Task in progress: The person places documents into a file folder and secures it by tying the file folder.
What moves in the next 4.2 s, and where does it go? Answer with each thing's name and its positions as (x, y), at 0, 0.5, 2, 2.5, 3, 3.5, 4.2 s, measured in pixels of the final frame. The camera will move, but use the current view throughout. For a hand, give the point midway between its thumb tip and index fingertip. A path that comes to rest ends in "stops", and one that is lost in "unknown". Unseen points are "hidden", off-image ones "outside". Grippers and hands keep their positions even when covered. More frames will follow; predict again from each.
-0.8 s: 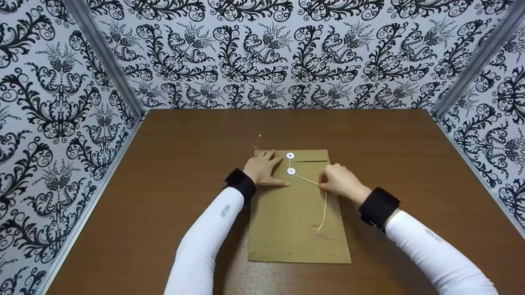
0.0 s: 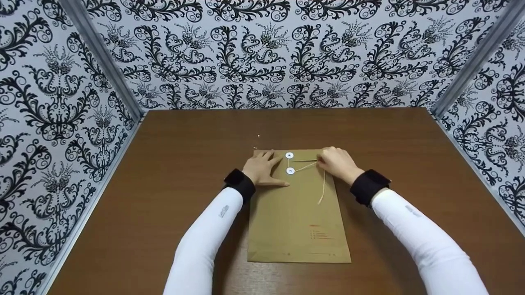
thin white closure string: (318, 163) (314, 159) (297, 148) (292, 147) (287, 148) (287, 148) (294, 149)
right hand: (323, 165) (316, 160) (300, 148) (294, 147) (289, 148) (289, 148) (299, 151)

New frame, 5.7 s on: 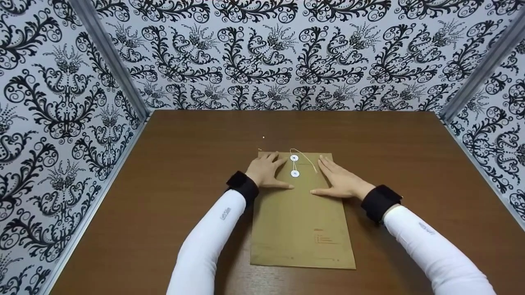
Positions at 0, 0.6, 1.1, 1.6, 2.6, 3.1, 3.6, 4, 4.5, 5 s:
thin white closure string: (296, 151) (296, 151) (297, 152) (292, 155) (282, 165) (280, 172) (279, 179) (284, 189) (290, 194) (295, 195)
left hand: (291, 174) (288, 170) (297, 160) (286, 165) (273, 174) (276, 181) (274, 191) (276, 201) (284, 210) (292, 212)

